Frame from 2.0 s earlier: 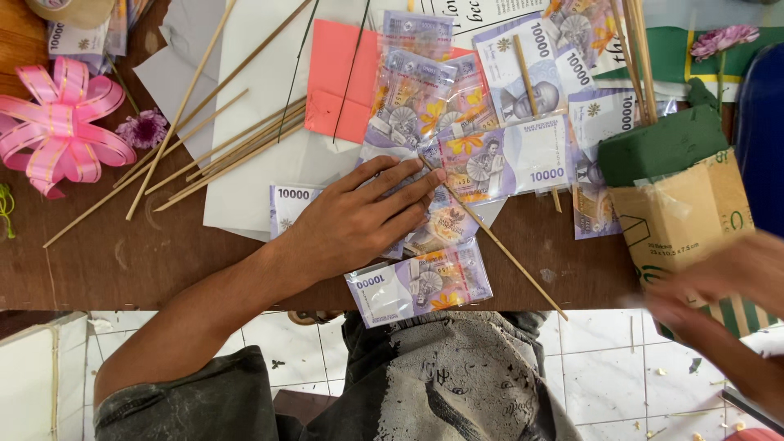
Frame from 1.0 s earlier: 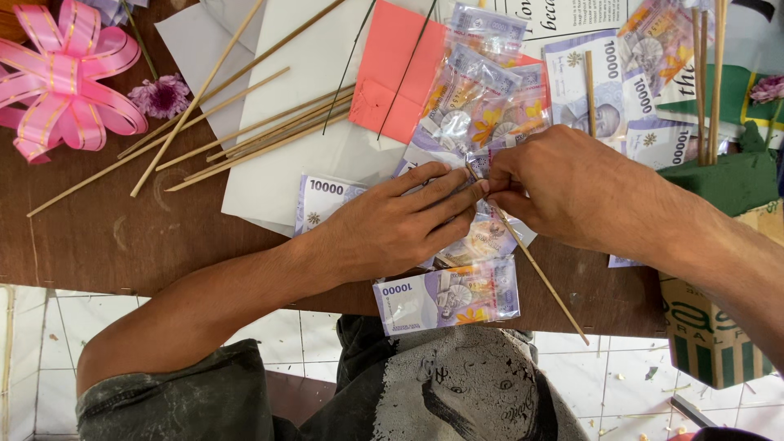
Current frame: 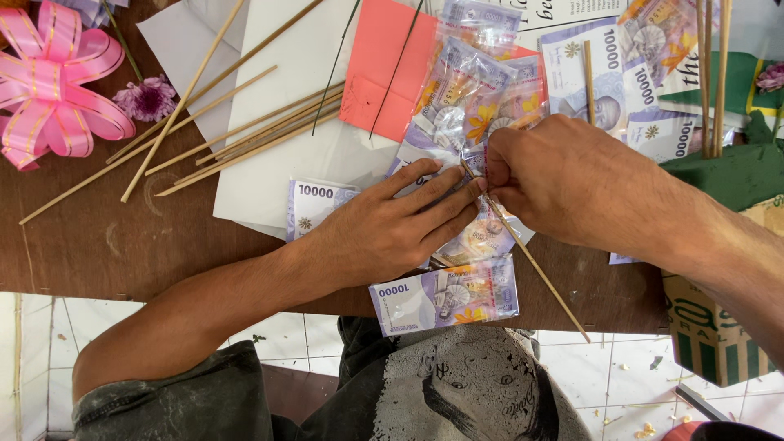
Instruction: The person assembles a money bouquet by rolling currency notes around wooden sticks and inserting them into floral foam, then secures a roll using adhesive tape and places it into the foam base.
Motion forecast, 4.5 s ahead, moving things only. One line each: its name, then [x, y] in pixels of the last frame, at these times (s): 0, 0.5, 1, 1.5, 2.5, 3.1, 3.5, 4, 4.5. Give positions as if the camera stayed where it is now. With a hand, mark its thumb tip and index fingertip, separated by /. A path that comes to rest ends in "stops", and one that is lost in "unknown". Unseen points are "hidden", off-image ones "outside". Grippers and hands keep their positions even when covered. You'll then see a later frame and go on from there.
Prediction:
plastic-wrapped 10000 rupiah banknote: [480, 157] [478, 158] [550, 179] [559, 179] [558, 180] [553, 176] [555, 175] [546, 162] [552, 162]
wooden stick: [526, 251] [527, 252] [515, 242] [509, 225] [505, 220] [500, 217] [503, 214] [617, 296] [621, 294]
left hand: [450, 224]/[476, 203] [452, 221]/[475, 203] [451, 215]/[477, 206] [483, 227]/[480, 205] [500, 189]/[496, 190] [481, 203]/[480, 181] [484, 206]/[474, 184] [482, 205]/[484, 182] [494, 188]/[478, 180]
right hand: [505, 186]/[508, 185] [500, 186]/[528, 180] [519, 258]/[529, 245] [530, 244]/[514, 229] [537, 246]/[514, 228] [534, 245]/[516, 228] [509, 225]/[512, 217] [507, 211]/[499, 209] [514, 210]/[502, 200]

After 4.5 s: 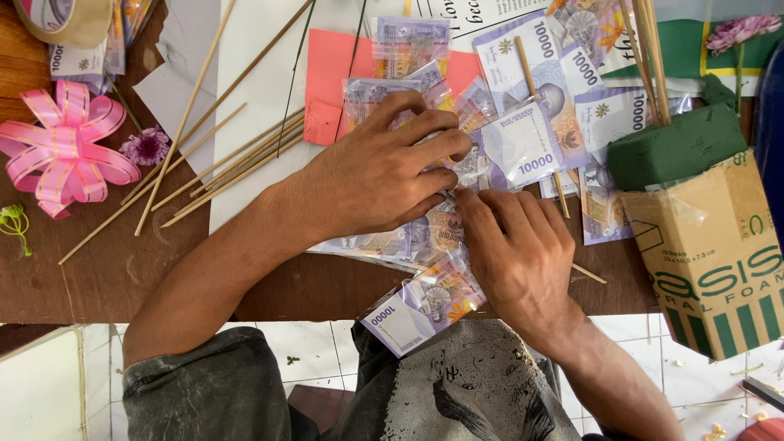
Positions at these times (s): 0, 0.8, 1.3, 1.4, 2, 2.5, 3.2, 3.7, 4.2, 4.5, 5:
plastic-wrapped 10000 rupiah banknote: [500, 152] [499, 169] [498, 165] [498, 165] [491, 175] [492, 176] [497, 174] [499, 170] [504, 173] [508, 173] [506, 186]
wooden stick: [582, 271] [580, 298] [592, 269] [591, 269] [593, 271] [592, 283] [596, 285] [487, 216] [496, 223] [502, 227] [502, 230]
left hand: [453, 183]/[436, 177] [450, 169]/[430, 188] [456, 191]/[441, 193] [458, 185]/[445, 191] [455, 211]/[443, 206] [459, 207]/[442, 200] [472, 195]/[461, 192] [473, 181]/[466, 184] [480, 177]/[471, 187] [477, 171]/[479, 184] [483, 200]/[482, 193]
right hand: [468, 201]/[458, 194] [471, 212]/[462, 207] [471, 214]/[469, 210] [471, 215]/[469, 207] [467, 225]/[471, 219] [473, 222]/[477, 218] [479, 216]/[480, 211] [482, 216]/[491, 208] [508, 224]/[506, 226] [509, 228]/[510, 230] [511, 234]/[511, 234]

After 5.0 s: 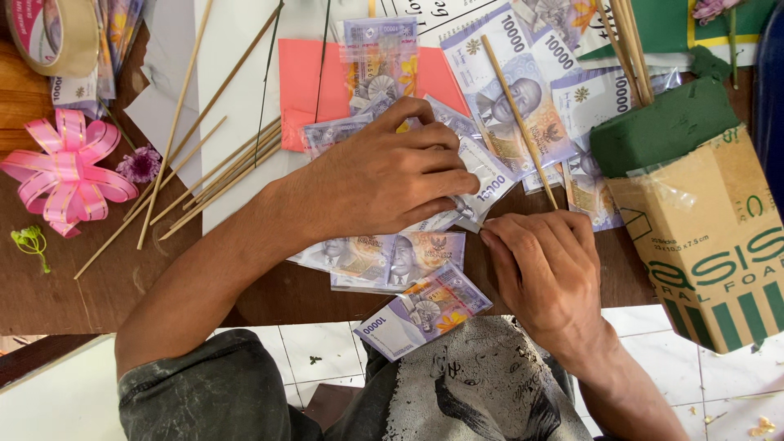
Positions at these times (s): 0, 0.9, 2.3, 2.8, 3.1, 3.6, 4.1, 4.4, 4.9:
plastic-wrapped 10000 rupiah banknote: [483, 181] [482, 182] [483, 190] [480, 193] [481, 191] [478, 211] [490, 194] [487, 197] [479, 183]
wooden stick: [481, 227] [488, 226] [602, 287] [605, 292] [606, 294] [602, 295] [605, 294] [490, 213] [487, 230]
left hand: [461, 197]/[459, 189] [463, 193]/[458, 189] [468, 183]/[463, 184] [470, 195]/[467, 175] [471, 195]/[473, 175] [482, 161]/[478, 172] [479, 194]/[498, 173] [466, 176]/[470, 187] [472, 206]/[471, 204]
right hand: [490, 230]/[490, 230] [503, 237]/[500, 235] [483, 215]/[488, 205] [488, 210]/[491, 201] [493, 208]/[494, 200] [494, 205]/[494, 202] [498, 206]/[496, 205] [497, 224]/[503, 209] [488, 193]/[504, 182]

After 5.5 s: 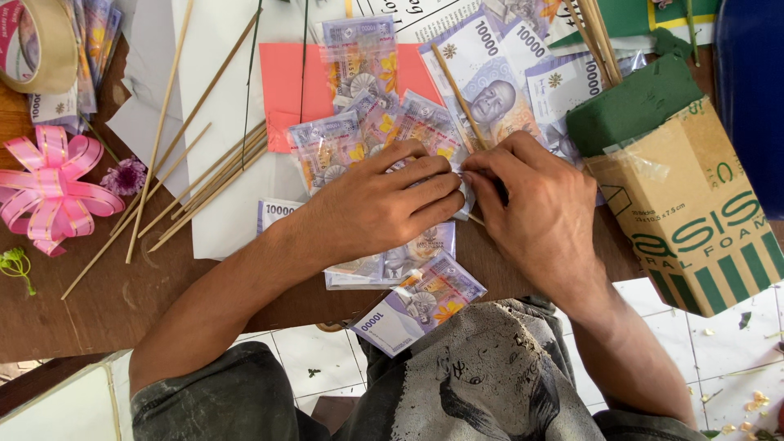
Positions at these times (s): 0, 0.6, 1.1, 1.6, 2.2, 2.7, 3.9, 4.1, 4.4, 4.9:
plastic-wrapped 10000 rupiah banknote: [462, 180] [466, 192] [466, 182] [465, 174] [474, 186] [489, 196] [520, 249] [527, 250] [524, 237] [527, 224]
wooden stick: [475, 219] [533, 252] [586, 283] hidden hidden hidden [528, 313] [523, 314] [499, 296] [460, 276]
left hand: [453, 189]/[450, 194] [449, 173]/[451, 184] [456, 185]/[460, 170] [458, 149]/[464, 151] [462, 137]/[455, 155] [509, 195]/[533, 197] [488, 265]/[486, 254] [489, 272]/[489, 259] [489, 257]/[493, 236] [486, 239]/[490, 209]
right hand: [474, 170]/[471, 164] [470, 214]/[475, 203] [474, 196]/[481, 188] [472, 186]/[483, 175] [483, 193]/[485, 181] [501, 219]/[510, 202] [528, 277]/[516, 227] [534, 275]/[510, 230] [525, 255]/[502, 225] [503, 249]/[507, 209]

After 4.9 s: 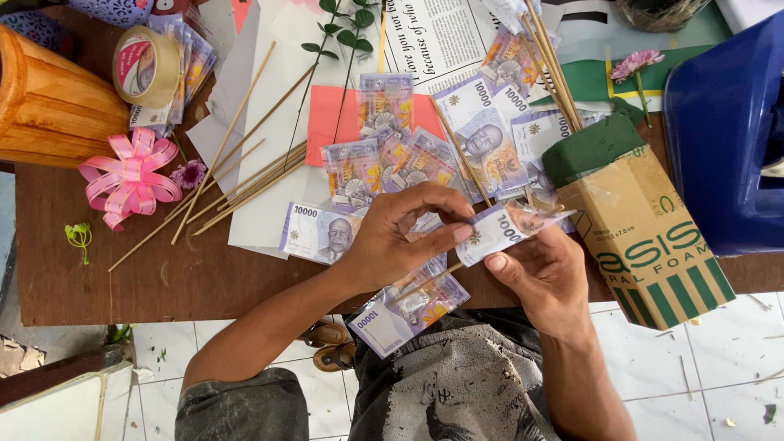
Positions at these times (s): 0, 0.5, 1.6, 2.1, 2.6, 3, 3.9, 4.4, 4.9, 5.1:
plastic-wrapped 10000 rupiah banknote: [505, 230] [517, 240] [464, 126] [464, 135] [438, 156] [431, 182] [461, 171] [486, 170] [464, 175] [451, 177]
wooden stick: [448, 271] [454, 255] [439, 218] [448, 216] [437, 230] [432, 248] [458, 232] [454, 221] stops
left hand: [469, 233]/[472, 208] [483, 257]/[487, 226] [454, 193]/[440, 122] [441, 194]/[439, 119] [452, 214]/[444, 166] [450, 240]/[459, 183] [410, 194]/[434, 182] [406, 194]/[398, 211] [396, 183]/[398, 194] [398, 181]/[399, 193]
right hand: [488, 257]/[493, 224] [492, 256]/[496, 226] [427, 223]/[432, 205] [433, 225]/[432, 218] [431, 233]/[434, 234] [427, 255]/[427, 249] [478, 254]/[476, 250] [492, 261]/[490, 254] [493, 261]/[494, 253] [492, 255]/[486, 236]

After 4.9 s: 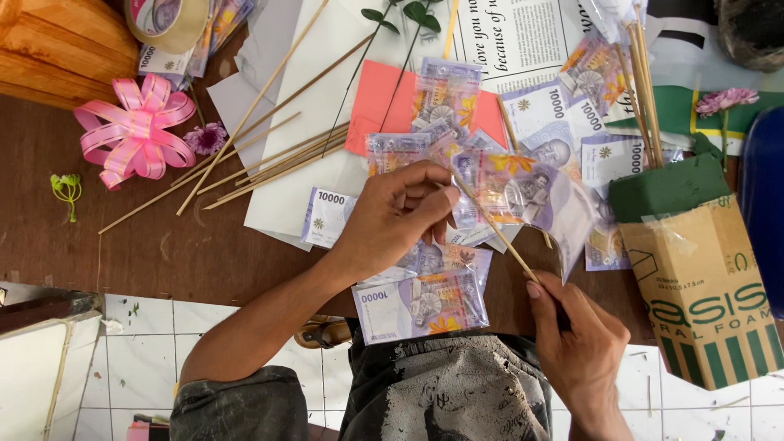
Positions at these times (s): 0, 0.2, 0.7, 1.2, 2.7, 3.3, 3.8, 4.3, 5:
plastic-wrapped 10000 rupiah banknote: [527, 194] [511, 193] [501, 176] [500, 182] [505, 187] [503, 187] [505, 185] [510, 184] [512, 181]
wooden stick: [505, 243] [504, 237] [490, 231] [490, 238] [477, 220] [573, 308] [573, 309] [464, 211] [577, 306]
left hand: [455, 194]/[454, 205] [454, 190]/[452, 202] [439, 202]/[431, 212] [452, 212]/[453, 208] [457, 213]/[460, 193] [463, 199]/[458, 198] [454, 212]/[458, 194] [459, 213]/[454, 198] [465, 206]/[460, 193]
right hand: [534, 288]/[536, 278] [536, 282]/[535, 261] [537, 278]/[518, 253] [537, 275]/[513, 254] [489, 238]/[478, 221] [491, 237]/[474, 220] [502, 242]/[469, 216] [496, 236]/[472, 215] [493, 223]/[474, 208]

